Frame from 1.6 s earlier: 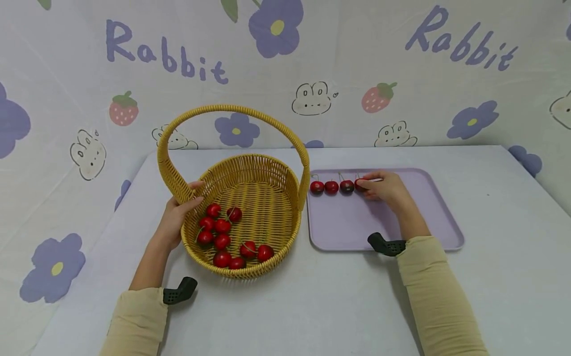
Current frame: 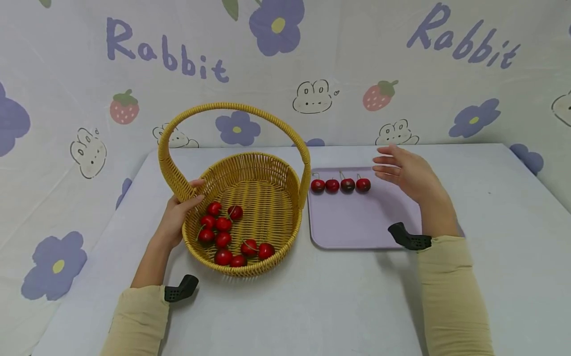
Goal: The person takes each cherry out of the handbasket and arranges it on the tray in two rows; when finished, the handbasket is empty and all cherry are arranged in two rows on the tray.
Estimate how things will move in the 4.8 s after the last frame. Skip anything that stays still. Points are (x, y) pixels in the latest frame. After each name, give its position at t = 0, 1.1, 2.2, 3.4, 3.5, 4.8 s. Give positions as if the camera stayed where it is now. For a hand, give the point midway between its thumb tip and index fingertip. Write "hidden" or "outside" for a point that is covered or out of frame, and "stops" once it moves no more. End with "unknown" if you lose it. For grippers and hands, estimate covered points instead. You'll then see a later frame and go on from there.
red cherry: (266, 251) (266, 251) (266, 251) (262, 254) (262, 254) (320, 177)
right hand: (378, 151) (335, 174) (260, 235) (266, 248) (266, 247) (318, 178)

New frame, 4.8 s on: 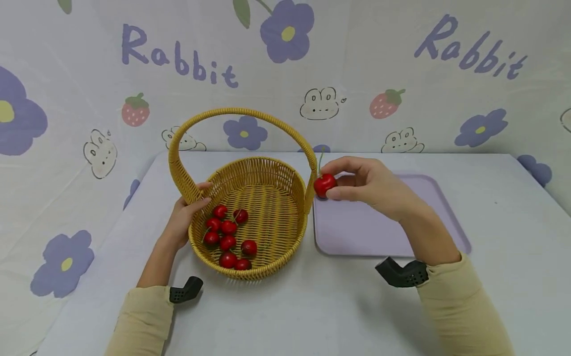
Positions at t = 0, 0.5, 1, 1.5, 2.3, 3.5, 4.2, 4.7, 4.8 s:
red cherry: (326, 184) (370, 165) (381, 171) (387, 186) (384, 192) stops
right hand: (325, 185) (365, 166) (377, 168) (381, 183) (379, 187) (382, 185) (385, 184) (419, 152) (424, 144)

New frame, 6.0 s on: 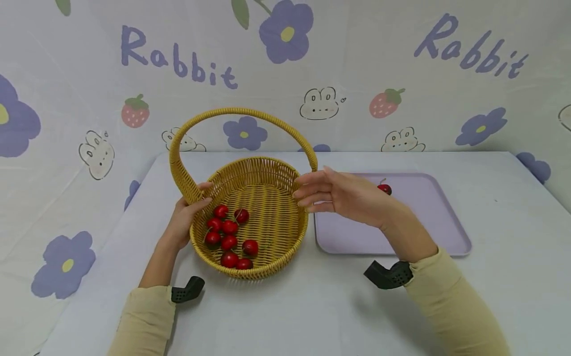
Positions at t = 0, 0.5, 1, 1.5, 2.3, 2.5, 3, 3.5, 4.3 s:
red cherry: (251, 247) (251, 247) (251, 247) (252, 246) (249, 229) (250, 220) (294, 200) (364, 163) (402, 176)
right hand: (311, 179) (258, 205) (247, 231) (255, 239) (252, 226) (255, 218) (296, 201) (359, 161) (396, 172)

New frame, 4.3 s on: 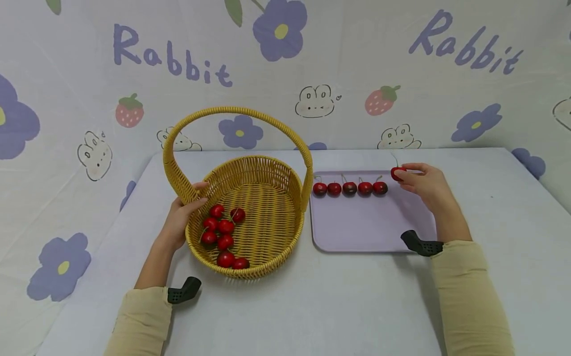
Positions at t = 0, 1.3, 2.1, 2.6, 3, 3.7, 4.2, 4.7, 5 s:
red cherry: (398, 173) (396, 187) stops
right hand: (392, 169) (390, 183) (391, 183) (398, 179) (419, 154) (421, 127) (350, 156) (276, 201) (259, 216)

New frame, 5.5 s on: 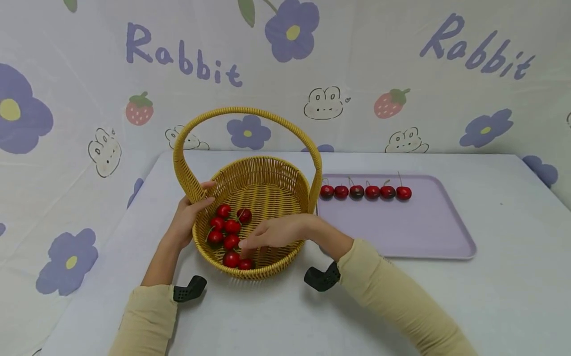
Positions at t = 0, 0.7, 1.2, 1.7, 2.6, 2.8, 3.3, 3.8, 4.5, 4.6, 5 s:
red cherry: (246, 264) (245, 262) (246, 252) (261, 228) (338, 189) (362, 181) (397, 164) (419, 167) (423, 188) stops
right hand: (252, 244) (251, 258) (251, 246) (265, 222) (336, 188) (358, 180) (392, 163) (411, 164) (414, 183) stops

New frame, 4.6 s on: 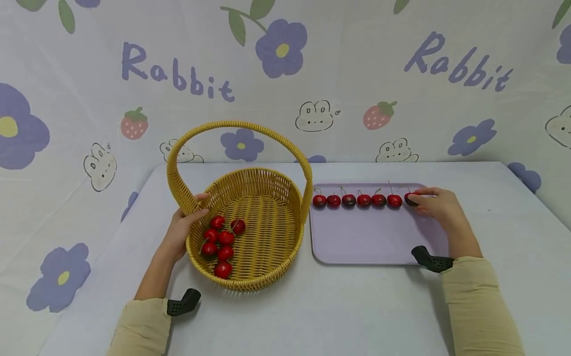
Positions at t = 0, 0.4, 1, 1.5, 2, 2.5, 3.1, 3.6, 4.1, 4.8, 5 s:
right hand: (405, 194) (403, 195) (404, 195) (405, 192) (433, 174) (445, 154) (421, 144) (394, 148) (342, 170) (268, 217) (255, 225)

